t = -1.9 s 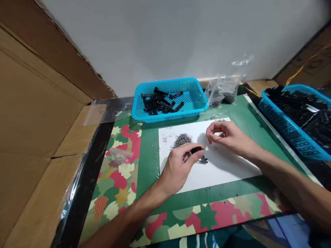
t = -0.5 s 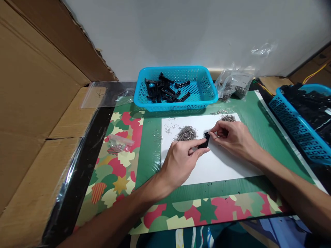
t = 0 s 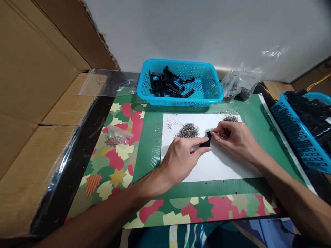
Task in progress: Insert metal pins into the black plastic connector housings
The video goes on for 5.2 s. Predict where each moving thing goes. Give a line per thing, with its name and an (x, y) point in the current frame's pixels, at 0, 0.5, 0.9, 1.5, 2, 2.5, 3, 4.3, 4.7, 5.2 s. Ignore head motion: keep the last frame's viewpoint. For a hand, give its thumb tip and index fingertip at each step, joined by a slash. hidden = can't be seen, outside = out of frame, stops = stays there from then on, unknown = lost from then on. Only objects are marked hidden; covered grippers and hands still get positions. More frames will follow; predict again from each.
black plastic connector housing: (206, 141) (206, 139) (207, 141) (207, 141) (207, 141) (208, 141) (207, 135) (210, 131) (211, 138) (211, 134)
thin metal rod tool: hidden hidden (236, 117) (223, 120) (223, 122) (222, 122) hidden hidden hidden hidden
left hand: (210, 148)/(208, 138) (209, 148)/(208, 138) (208, 150)/(210, 140) (208, 150)/(210, 140) (208, 150)/(209, 140) (206, 148)/(210, 142) (210, 145)/(211, 141) (210, 144)/(212, 141) (219, 148)/(215, 144) (216, 142)/(204, 142)
right hand: (212, 134)/(216, 138) (221, 120)/(215, 125) (229, 111)/(219, 127) (215, 128)/(214, 131) (215, 131)/(214, 134) (214, 131)/(214, 132) (222, 140)/(224, 143) (229, 143)/(227, 142) (217, 150)/(214, 147) (214, 149)/(210, 143)

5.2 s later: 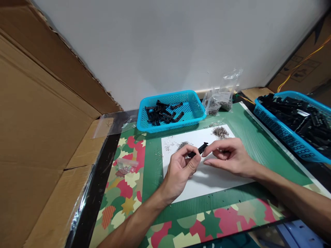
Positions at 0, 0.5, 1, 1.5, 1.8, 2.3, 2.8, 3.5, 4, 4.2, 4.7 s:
black plastic connector housing: (200, 149) (201, 150) (196, 145) (180, 136) (181, 136) (183, 138) (199, 152) (194, 145) (194, 139) (195, 142) (198, 142)
thin metal rod tool: hidden (218, 164) (216, 153) (205, 153) (202, 152) (203, 152) (210, 165) (221, 159) (226, 169) (225, 165) (223, 168)
left hand: (204, 156)/(198, 158) (202, 155)/(199, 158) (198, 153)/(198, 153) (184, 143)/(184, 142) (186, 146)/(188, 143) (190, 148)/(192, 147) (200, 153)/(198, 162) (199, 155)/(200, 159) (195, 153)/(200, 149) (196, 153)/(188, 137) (198, 156)/(198, 139)
right hand: (204, 162)/(202, 157) (211, 157)/(202, 161) (211, 151)/(207, 153) (201, 154)/(200, 153) (198, 154)/(198, 154) (202, 151)/(201, 153) (210, 152)/(206, 157) (204, 153)/(202, 154) (209, 154)/(207, 157) (211, 153)/(205, 156) (210, 152)/(205, 155)

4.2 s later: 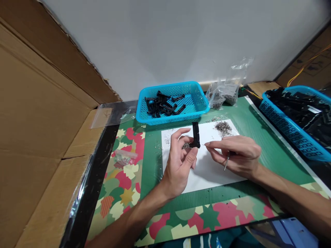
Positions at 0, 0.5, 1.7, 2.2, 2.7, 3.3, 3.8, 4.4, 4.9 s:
black plastic connector housing: (196, 136) (200, 136) (203, 138) (206, 144) (206, 147) (204, 148) (205, 148) (204, 152) (204, 154)
thin metal rod tool: (227, 161) (225, 164) (221, 166) (222, 161) (221, 153) (237, 127) (223, 132) (207, 137) (207, 140)
left hand: (197, 148)/(189, 131) (199, 150)/(200, 133) (200, 150)/(205, 134) (198, 146)/(207, 141) (203, 154)/(202, 148) (202, 157)/(201, 152) (202, 158)/(202, 155) (202, 157)/(200, 158) (202, 158)/(201, 159)
right hand: (212, 148)/(207, 151) (212, 147)/(206, 150) (209, 150)/(202, 151) (211, 146)/(205, 149) (209, 148)/(208, 147) (216, 127)/(212, 125) (215, 133)/(206, 133) (203, 147)/(205, 146) (204, 149)/(205, 149)

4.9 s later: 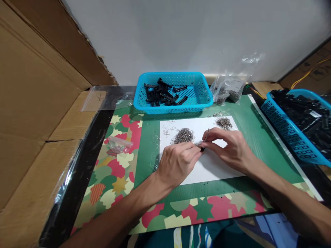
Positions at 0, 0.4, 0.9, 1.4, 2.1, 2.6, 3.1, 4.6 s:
black plastic connector housing: (202, 148) (202, 149) (207, 141) (201, 130) outside hidden hidden hidden
black plastic connector housing: hidden hidden hidden hidden hidden hidden (176, 99) (195, 135)
thin metal rod tool: (207, 134) (209, 136) (228, 113) hidden hidden hidden hidden hidden
left hand: (200, 152)/(199, 153) (201, 152)/(201, 154) (200, 149)/(203, 141) (191, 138)/(193, 125) (184, 136)/(193, 131) (182, 136)/(192, 136) (177, 139)/(189, 141) (196, 139)/(198, 135)
right hand: (203, 143)/(205, 143) (204, 144)/(206, 146) (225, 116)/(221, 111) (214, 127)/(212, 128) outside (298, 87)/(289, 90) (180, 102)/(176, 100) (214, 145)/(212, 146)

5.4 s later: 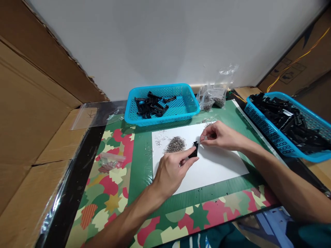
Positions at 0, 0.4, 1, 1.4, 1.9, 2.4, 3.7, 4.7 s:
black plastic connector housing: (194, 150) (196, 151) (195, 151) (195, 151) (195, 150) (195, 151) (198, 153) (171, 129)
left hand: (197, 159)/(196, 147) (199, 160)/(197, 149) (199, 159)/(197, 149) (199, 159)/(198, 149) (198, 159)/(197, 149) (198, 159)/(198, 149) (200, 162)/(200, 153) (176, 141)/(176, 137)
right hand: (203, 144)/(203, 145) (201, 145)/(204, 147) (198, 144)/(203, 147) (197, 145)/(201, 148) (204, 122)/(200, 133) (199, 125)/(202, 137) (195, 132)/(203, 145) (186, 153)/(187, 151)

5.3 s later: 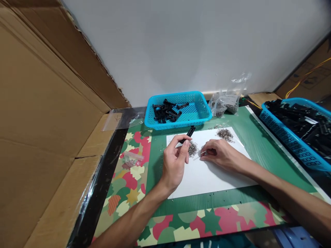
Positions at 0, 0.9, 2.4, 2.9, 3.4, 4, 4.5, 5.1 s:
black plastic connector housing: (189, 133) (189, 136) (201, 151) (204, 140) (203, 141) (206, 141) (204, 141) (205, 148)
thin metal rod tool: (199, 157) (202, 157) hidden (222, 164) (222, 167) (220, 166) (216, 162) (215, 151)
left hand: (189, 141)/(190, 140) (190, 141)/(190, 140) (202, 156)/(204, 156) (202, 152)/(197, 137) (203, 153)/(200, 138) (205, 154)/(204, 140) (202, 151)/(207, 139) (204, 154)/(200, 143)
right hand: (201, 156)/(201, 157) (206, 156)/(205, 158) (207, 154)/(205, 156) (212, 155)/(209, 157) (212, 154)/(209, 159) (210, 157)/(207, 160) (210, 153)/(206, 157) (211, 147)/(208, 151)

